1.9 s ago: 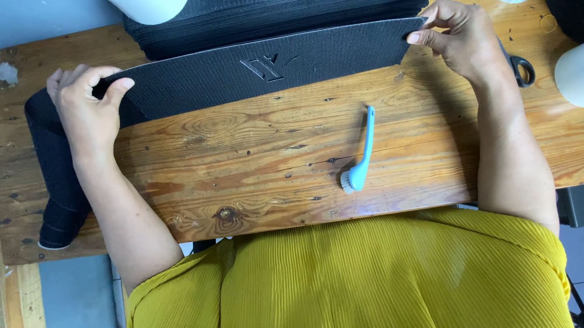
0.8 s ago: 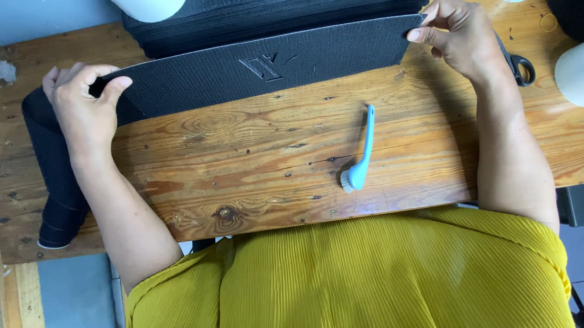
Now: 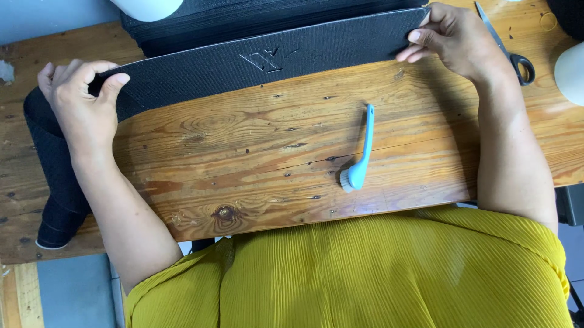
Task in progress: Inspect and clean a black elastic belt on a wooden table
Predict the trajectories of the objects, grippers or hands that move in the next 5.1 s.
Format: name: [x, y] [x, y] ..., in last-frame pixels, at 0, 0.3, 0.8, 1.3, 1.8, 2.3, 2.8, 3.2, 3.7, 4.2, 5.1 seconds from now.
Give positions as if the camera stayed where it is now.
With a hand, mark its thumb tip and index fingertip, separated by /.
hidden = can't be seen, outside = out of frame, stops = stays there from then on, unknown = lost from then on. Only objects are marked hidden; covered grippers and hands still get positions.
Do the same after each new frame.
black elastic belt with logo: [228, 67] [227, 67] [229, 67] [228, 67] [229, 67] [232, 69] [233, 71] [233, 71] [252, 71] [271, 74] [273, 76]
left hand: [128, 71]/[118, 71] [127, 72]/[118, 71] [127, 71]/[116, 71] [128, 72]/[116, 71] [130, 73]/[115, 72] [134, 73]/[121, 72] [134, 73]/[121, 70] [132, 74]/[121, 71] [164, 80]/[155, 74] [200, 82]/[189, 85] [206, 85]/[187, 92]
right hand: [410, 35]/[413, 34] [410, 35]/[415, 36] [412, 36]/[414, 36] [408, 36]/[410, 35] [410, 33]/[414, 34] [414, 33]/[425, 41] [415, 39]/[424, 42] [415, 39]/[425, 43] [447, 16]/[452, 15] outside outside

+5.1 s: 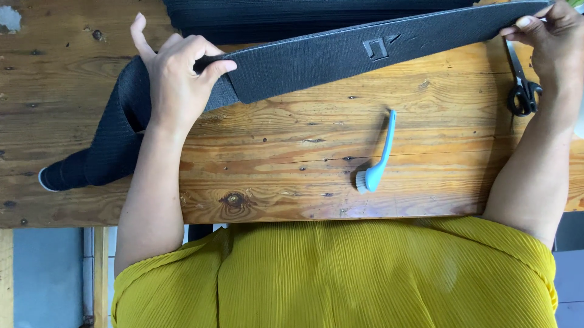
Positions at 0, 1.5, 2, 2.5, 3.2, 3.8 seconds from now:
black elastic belt with logo: [301, 63] [298, 59] [291, 59] [288, 59] [286, 61] [306, 74]
left hand: [238, 59]/[218, 63] [229, 50]/[211, 57] [223, 48]/[207, 54] [220, 46]/[203, 53] [218, 47]/[200, 52] [244, 66]/[233, 70]
right hand: [518, 15]/[525, 21] [513, 15]/[517, 26] [507, 20]/[513, 27] [507, 29]/[522, 38] [506, 31]/[517, 38] [523, 13]/[531, 23]

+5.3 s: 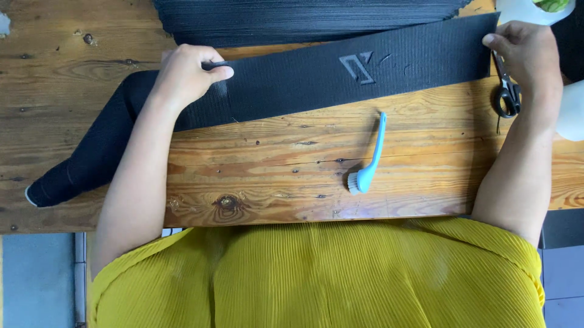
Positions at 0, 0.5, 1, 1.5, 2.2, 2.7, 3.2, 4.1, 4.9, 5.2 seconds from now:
black elastic belt with logo: [283, 83] [283, 92] [290, 97] [291, 109] [291, 108] [281, 109] [278, 108] [290, 110] [295, 111] [296, 110]
left hand: [232, 72]/[226, 71] [234, 80]/[229, 74] [242, 86]/[236, 80] [272, 92]/[266, 86] [227, 139]/[229, 102] [66, 147]/[43, 114] [23, 80]/[31, 81] [248, 82]/[249, 73] [260, 99]/[262, 83] [279, 118]/[278, 83]
right hand: [486, 39]/[492, 44] [476, 59]/[486, 52] [480, 57]/[499, 41] [290, 145]/[287, 97] [289, 151]/[289, 96] [288, 148]/[287, 97] [286, 148]/[286, 95] [289, 150]/[289, 96] [300, 147]/[297, 95] [300, 142]/[297, 95]

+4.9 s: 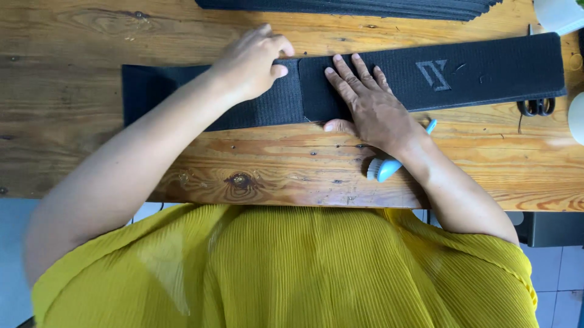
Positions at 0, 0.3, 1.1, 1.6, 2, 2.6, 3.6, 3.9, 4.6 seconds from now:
black elastic belt with logo: [324, 89] [326, 88] [325, 89] [329, 89] [329, 88] [326, 87] [312, 76] [287, 63] [279, 62]
light blue cleaning brush: [400, 159] [400, 159] [400, 159] [400, 159] [400, 159] [400, 159] [410, 154] stops
left hand: [287, 72]/[291, 55] [305, 96]/[308, 57] [291, 63]/[303, 58] [302, 58]/[289, 47] [303, 56]/[290, 56] [302, 54]/[298, 60] [266, 56]/[258, 45] [237, 43]/[229, 32] [223, 38]/[213, 23]
right hand: [326, 128]/[328, 72] [327, 123]/[329, 72] [325, 124]/[327, 71] [326, 123]/[328, 71] [326, 124]/[328, 71] [326, 124]/[326, 72] [367, 79]/[362, 44] [443, 61]/[444, 33] [483, 54]/[480, 56]

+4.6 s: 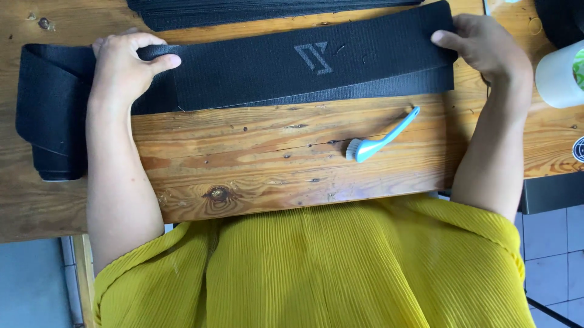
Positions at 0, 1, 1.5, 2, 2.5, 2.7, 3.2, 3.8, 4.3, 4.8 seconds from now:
right hand: [434, 35]/[433, 37] [449, 34]/[453, 37] [448, 40]/[457, 39] [447, 42]/[459, 44] [446, 43]/[458, 44] [447, 44]/[459, 47] [449, 37]/[456, 46] stops

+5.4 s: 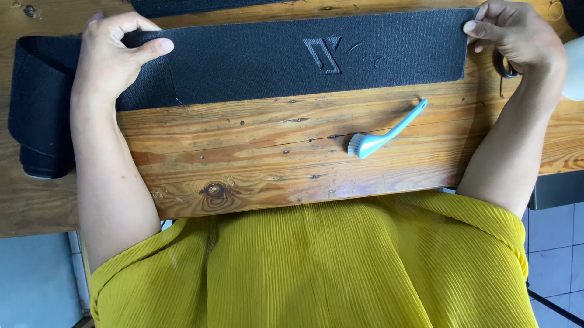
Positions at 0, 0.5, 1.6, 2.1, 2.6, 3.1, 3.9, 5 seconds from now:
black elastic belt with logo: [238, 62] [239, 62] [241, 63] [242, 64] [237, 63] [252, 67] [270, 69] [251, 66]
left hand: [171, 43]/[163, 35] [170, 45]/[163, 37] [174, 44]/[166, 41] [181, 46]/[171, 41] [176, 44]/[165, 39] [192, 50]/[182, 47] [210, 55]/[199, 54] [186, 51]/[178, 46]
right hand: [464, 26]/[472, 30] [465, 24]/[473, 30] [469, 17]/[475, 20] [466, 21]/[476, 19] [465, 27]/[474, 33] [472, 23]/[478, 20] [483, 16]/[492, 13] [463, 18]/[458, 12]

